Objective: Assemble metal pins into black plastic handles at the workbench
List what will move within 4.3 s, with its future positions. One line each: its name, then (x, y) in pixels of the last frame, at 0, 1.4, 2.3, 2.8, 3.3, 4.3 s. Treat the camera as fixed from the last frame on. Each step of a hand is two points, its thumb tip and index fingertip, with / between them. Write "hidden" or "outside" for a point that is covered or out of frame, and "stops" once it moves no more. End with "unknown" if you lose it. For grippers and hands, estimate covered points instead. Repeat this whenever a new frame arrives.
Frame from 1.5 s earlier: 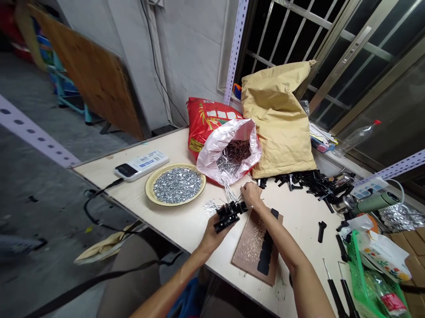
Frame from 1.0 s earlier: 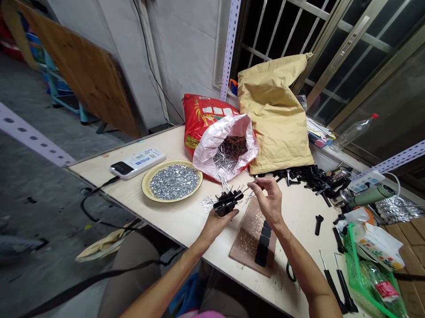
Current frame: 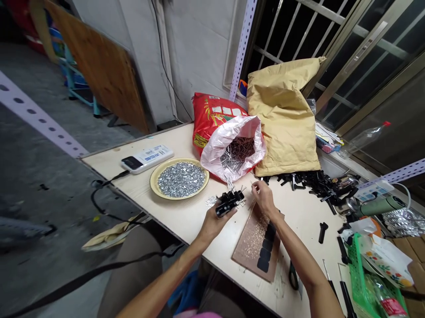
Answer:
bunch of black plastic handles with pins: (229, 202) (226, 198) (233, 202) (235, 195) (241, 195) (234, 194)
left hand: (236, 209)/(232, 205) (236, 207)/(232, 207) (246, 213)/(239, 212) (245, 204)/(239, 199) (245, 201)/(240, 204) (242, 198)/(238, 195)
right hand: (254, 186)/(252, 187) (258, 186)/(256, 188) (239, 195)/(234, 195) (249, 200)/(242, 196) (244, 199)/(241, 193) (244, 199)/(241, 199)

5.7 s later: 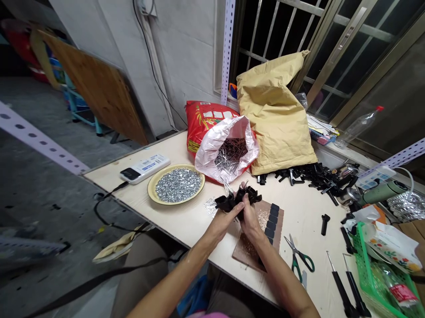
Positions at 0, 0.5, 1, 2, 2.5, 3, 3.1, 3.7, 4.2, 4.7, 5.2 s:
bunch of black plastic handles with pins: (237, 199) (232, 202) (220, 200) (233, 202) (241, 208) stops
black plastic handle with metal pin: hidden hidden hidden hidden hidden hidden hidden hidden (249, 222) (238, 220) (239, 221)
left hand: (245, 202)/(244, 194) (243, 206)/(240, 200) (233, 202)/(230, 199) (241, 207)/(236, 205) unknown
right hand: (245, 191)/(234, 185) (243, 193)/(235, 187) (261, 189)/(254, 193) (232, 195)/(232, 204) (248, 205)/(251, 193) (237, 244)/(229, 248) (250, 236)/(244, 239) (257, 215)/(253, 211) (244, 220)/(239, 219) (236, 219)/(227, 215) (237, 221)/(228, 218)

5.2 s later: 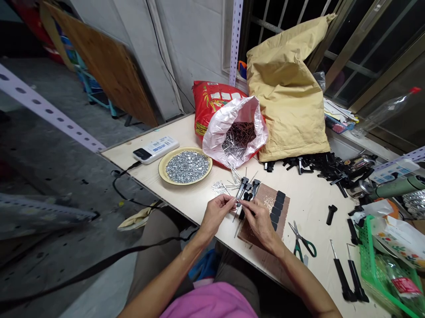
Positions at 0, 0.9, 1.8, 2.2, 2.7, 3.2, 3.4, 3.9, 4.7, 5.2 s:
black plastic handle with metal pin: (246, 206) (249, 209) (250, 209) (256, 214) (283, 219) (287, 226) (293, 216) (282, 240) (277, 243) (281, 236)
left hand: (238, 199)/(235, 202) (241, 205)/(241, 205) (244, 206)/(242, 206) (249, 210)/(247, 210) (257, 216)/(256, 209) (261, 229)/(266, 218) (260, 228)/(266, 217) (256, 227)/(265, 217) (253, 226)/(264, 218) (252, 226)/(264, 218)
right hand: (243, 206)/(235, 202) (245, 209)/(242, 211) (245, 209)/(242, 210) (252, 214)/(245, 212) (279, 216)/(273, 216) (279, 222)/(275, 223) (284, 218)/(279, 219) (275, 234)/(269, 233) (272, 239)/(267, 239) (273, 238)/(268, 238)

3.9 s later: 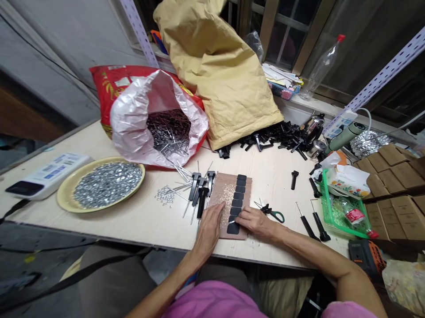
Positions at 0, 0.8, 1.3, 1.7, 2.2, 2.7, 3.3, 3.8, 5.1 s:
black plastic handle with metal pin: (247, 217) (243, 222) (245, 214) (275, 204) (242, 216) (255, 193) (306, 269) hidden hidden
green-handled scissors: (270, 212) (270, 212) (270, 212) (285, 217) (289, 207) stops
left hand: (217, 215)/(225, 203) (214, 216)/(224, 204) (213, 216)/(224, 203) (215, 216)/(224, 205) (238, 215)/(236, 217) (227, 213)/(226, 203) (217, 215)/(218, 206) (184, 212)/(187, 206) (170, 196)/(171, 200)
right hand: (238, 215)/(235, 216) (235, 221)/(233, 222) (236, 220)/(233, 221) (267, 202)/(264, 203) (236, 217)/(240, 216) (251, 188)/(251, 193) (302, 269)/(307, 275) (258, 229)/(252, 229) (176, 205)/(169, 205)

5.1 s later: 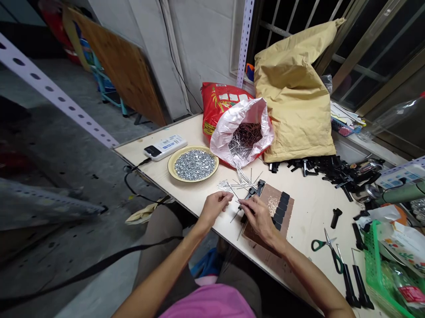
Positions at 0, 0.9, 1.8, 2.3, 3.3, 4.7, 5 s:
black plastic handle with metal pin: (244, 204) (250, 208) (259, 216) (277, 224) (289, 241) hidden hidden
left hand: (233, 195)/(232, 198) (246, 202)/(242, 202) (255, 210)/(250, 210) (259, 215)/(255, 211) (255, 227)/(268, 215) (225, 195)/(230, 192) (223, 196)/(225, 195)
right hand: (242, 205)/(235, 203) (249, 209)/(246, 209) (256, 215)/(251, 215) (271, 219)/(264, 217) (281, 230)/(275, 234) (238, 216)/(237, 218) (243, 196)/(238, 198)

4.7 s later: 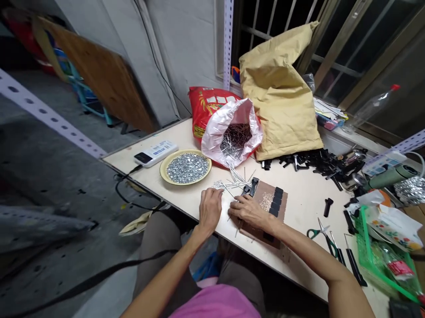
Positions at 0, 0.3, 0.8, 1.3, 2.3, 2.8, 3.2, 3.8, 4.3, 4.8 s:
black plastic handle with metal pin: hidden (237, 192) (248, 195) (241, 197) (249, 206) (250, 207) (250, 208) (289, 203) (289, 211) (286, 212)
left hand: (219, 193)/(223, 190) (217, 194)/(220, 194) (220, 190)/(222, 194) (233, 193)/(228, 194) (243, 201)/(239, 200) (244, 202)/(240, 202) (245, 203)/(241, 202) (257, 216)/(258, 208) (255, 215)/(261, 207) (251, 216)/(260, 207)
right hand: (233, 212)/(232, 215) (236, 192)/(231, 195) (243, 193)/(237, 192) (239, 199)/(230, 195) (246, 205)/(244, 206) (248, 206)/(245, 208) (248, 208)/(243, 208) (283, 198)/(279, 200) (282, 211)/(278, 216) (279, 208)/(274, 213)

